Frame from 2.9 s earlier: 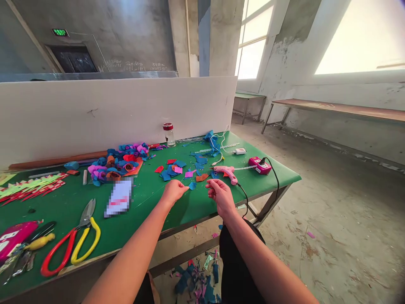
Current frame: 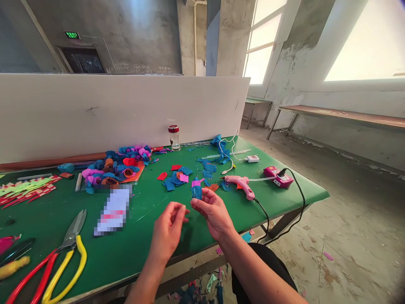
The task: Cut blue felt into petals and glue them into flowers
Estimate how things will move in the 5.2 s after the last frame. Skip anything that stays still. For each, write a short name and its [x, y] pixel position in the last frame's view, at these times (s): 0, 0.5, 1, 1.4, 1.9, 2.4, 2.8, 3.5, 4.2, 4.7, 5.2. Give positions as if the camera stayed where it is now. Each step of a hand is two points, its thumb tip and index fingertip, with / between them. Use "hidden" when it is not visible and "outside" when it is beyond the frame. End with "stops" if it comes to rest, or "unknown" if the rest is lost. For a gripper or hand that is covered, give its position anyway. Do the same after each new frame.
small blue felt piece: [197, 193] [185, 206] [180, 205] [181, 204] [181, 205] [175, 204] [174, 204] [175, 207] stops
thin wire stem: [194, 229] [197, 249] [195, 243] [191, 233] [186, 220] [180, 220] [179, 220] [181, 223] [189, 240] [185, 228] [183, 225]
left hand: [187, 207]/[187, 211] [182, 209]/[184, 208] [179, 205]/[177, 207] [176, 205]/[177, 205] [181, 209]/[179, 209] [176, 207]/[174, 209] [175, 207]/[174, 211] [178, 209]/[175, 214] [177, 208]/[179, 212] [181, 211]/[178, 212] [179, 214]/[180, 213]
right hand: [193, 201]/[198, 193] [182, 218]/[187, 206] [176, 219]/[183, 212] [180, 211]/[182, 215] [181, 213]/[182, 217] [176, 216]/[176, 219] [176, 215]/[177, 221] [175, 219]/[179, 224] [180, 212]/[183, 216] [178, 214]/[181, 218] [179, 217]/[180, 219]

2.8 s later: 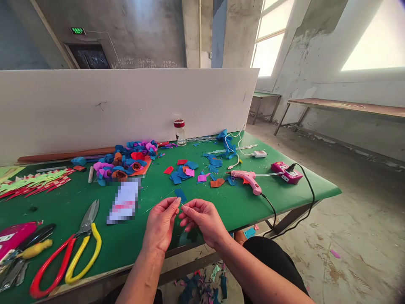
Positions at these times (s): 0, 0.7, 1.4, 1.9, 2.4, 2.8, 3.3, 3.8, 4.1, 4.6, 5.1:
thin wire stem: [186, 211] [188, 214] [196, 230] [191, 218] [190, 216] [190, 215] [190, 215] [192, 213] [191, 215] stops
left hand: [182, 199]/[180, 202] [184, 201]/[182, 205] [184, 199]/[186, 203] [188, 202]/[185, 204] [186, 205]/[186, 205] [187, 206]/[184, 205] [188, 205]/[183, 205] [186, 204]/[188, 204] [189, 206]/[187, 211] [189, 207]/[186, 207] [189, 207]/[183, 209]

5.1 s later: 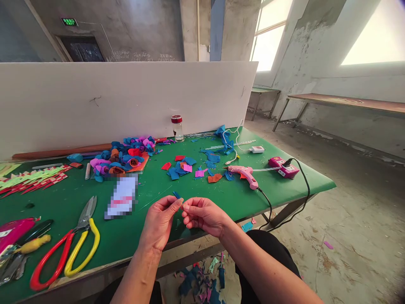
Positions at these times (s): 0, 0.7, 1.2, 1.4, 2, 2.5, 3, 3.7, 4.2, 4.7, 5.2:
small blue felt piece: [177, 196] [175, 195] [179, 192] [175, 192] [175, 195] [173, 195] [170, 195] [172, 195] [173, 194] [169, 195] [164, 198]
thin wire stem: [185, 209] [182, 210] [184, 204] [182, 206] [181, 207] [182, 209] [179, 206] [180, 207] [182, 204] [179, 206] [176, 209]
left hand: [185, 202]/[179, 204] [182, 200]/[176, 205] [175, 197]/[176, 193] [179, 200]/[179, 200] [181, 200]/[179, 205] [181, 202]/[180, 204] [178, 200]/[179, 200] [181, 201]/[181, 203] [184, 200]/[182, 204] [167, 195]/[174, 197] [170, 202]/[172, 206]
right hand: [184, 207]/[185, 210] [182, 209]/[184, 211] [183, 203]/[183, 205] [181, 205]/[180, 207] [180, 207]/[180, 212] [181, 207]/[178, 214] [178, 205]/[178, 211] [182, 207]/[180, 214] [182, 203]/[179, 211] [180, 211]/[174, 219] [180, 214]/[175, 223]

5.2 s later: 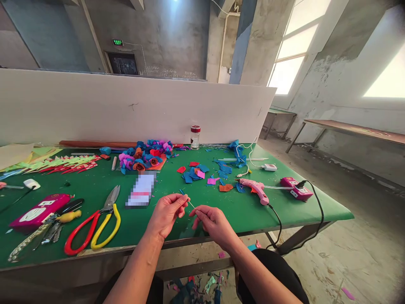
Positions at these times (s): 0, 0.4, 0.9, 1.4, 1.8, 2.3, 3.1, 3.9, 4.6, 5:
small blue felt piece: [183, 193] [187, 187] [192, 186] [206, 191] [209, 194] [213, 192] [218, 198] [215, 195] [197, 182] [184, 164]
thin wire stem: [192, 205] [195, 201] [194, 203] [205, 216] [211, 222] [210, 226] [215, 229] [216, 232] [196, 200] [185, 180]
left hand: [190, 197]/[189, 202] [190, 197]/[191, 199] [199, 200]/[198, 205] [212, 207]/[209, 216] [214, 212]/[212, 217] [217, 214]/[214, 215] [222, 216]/[218, 218] [222, 215]/[217, 217] [199, 196]/[197, 200] [195, 174]/[195, 180]
right hand: [195, 211]/[189, 218] [197, 207]/[191, 214] [203, 199]/[199, 200] [205, 201]/[209, 201] [209, 201]/[208, 205] [224, 191]/[210, 199] [222, 194]/[218, 205] [215, 202]/[216, 208] [248, 174]/[243, 180] [222, 170]/[223, 173]

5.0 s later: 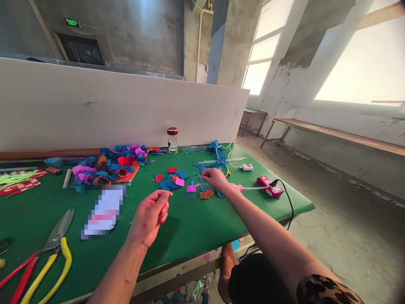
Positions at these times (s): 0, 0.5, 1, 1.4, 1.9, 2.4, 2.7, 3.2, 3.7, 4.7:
small blue felt piece: [156, 181] [156, 190] [149, 194] [148, 195] [159, 195] [170, 196] [175, 196] [178, 198] [177, 197] [190, 174]
thin wire stem: [158, 201] [159, 209] [155, 214] [160, 222] [163, 217] [166, 212] [168, 210] [170, 213] [169, 213] [201, 206]
small blue felt piece: hidden [204, 182] [204, 175] [186, 185] [177, 212] [177, 213] [180, 220] [180, 228] [181, 228] hidden
left hand: [169, 192]/[170, 197] [174, 209]/[172, 214] [170, 204]/[171, 213] [175, 203]/[172, 200] [180, 211]/[175, 211] [178, 211]/[174, 214] [178, 218]/[176, 223] [177, 223]/[174, 225] [180, 222]/[175, 228] [223, 194]/[218, 194]
right hand: [202, 177]/[203, 181] [204, 177]/[204, 178] [207, 177]/[206, 176] [184, 187]/[189, 185] [177, 205]/[178, 203] [183, 213]/[186, 214] [190, 212]/[194, 216] [240, 199]/[246, 203] [243, 194]/[243, 194] [246, 202]/[240, 204]

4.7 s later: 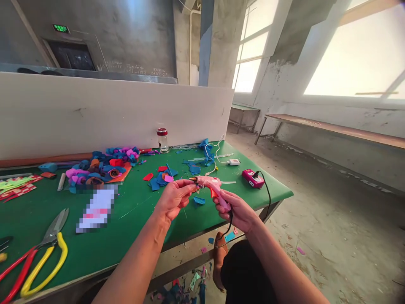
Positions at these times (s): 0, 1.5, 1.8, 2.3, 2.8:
small blue felt piece: [170, 171] [174, 204] [175, 244] hidden hidden
pink hot glue gun: [212, 186] [238, 184] [237, 184] [230, 178] [223, 178]
left hand: [198, 186]/[196, 187] [170, 203]/[169, 202] [171, 238]/[176, 244] [173, 276]/[180, 281] [182, 288]/[190, 279]
right hand: [219, 192]/[216, 194] [242, 193]/[240, 193] [240, 193]/[238, 193] [232, 186]/[231, 186] [225, 186]/[224, 186]

